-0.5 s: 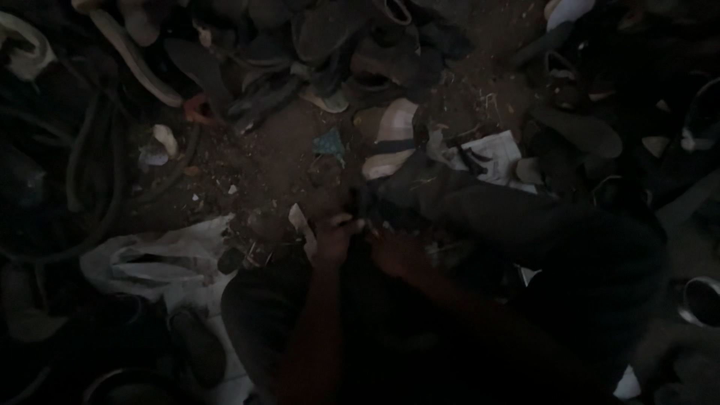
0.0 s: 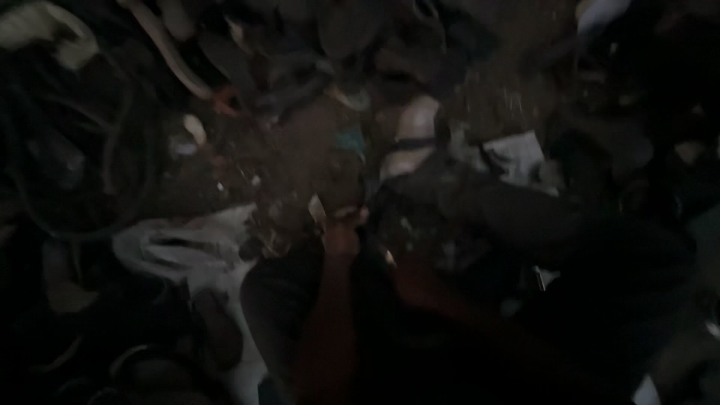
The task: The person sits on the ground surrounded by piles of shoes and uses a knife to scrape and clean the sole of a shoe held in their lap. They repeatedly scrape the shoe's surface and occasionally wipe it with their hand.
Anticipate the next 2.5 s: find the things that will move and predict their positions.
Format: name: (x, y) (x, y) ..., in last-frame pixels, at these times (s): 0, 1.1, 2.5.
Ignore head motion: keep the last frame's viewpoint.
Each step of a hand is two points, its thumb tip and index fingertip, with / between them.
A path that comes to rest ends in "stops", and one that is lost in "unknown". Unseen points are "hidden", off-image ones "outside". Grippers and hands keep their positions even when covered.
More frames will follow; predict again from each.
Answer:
dark shoe: (371, 211) (388, 198) (360, 205)
small knife: (387, 255) (395, 221) (403, 220)
left hand: (366, 216)/(360, 212) (390, 220)/(386, 217) (371, 220)/(353, 210)
right hand: (390, 271)/(392, 267) (408, 239)/(407, 236) (427, 249)/(412, 251)

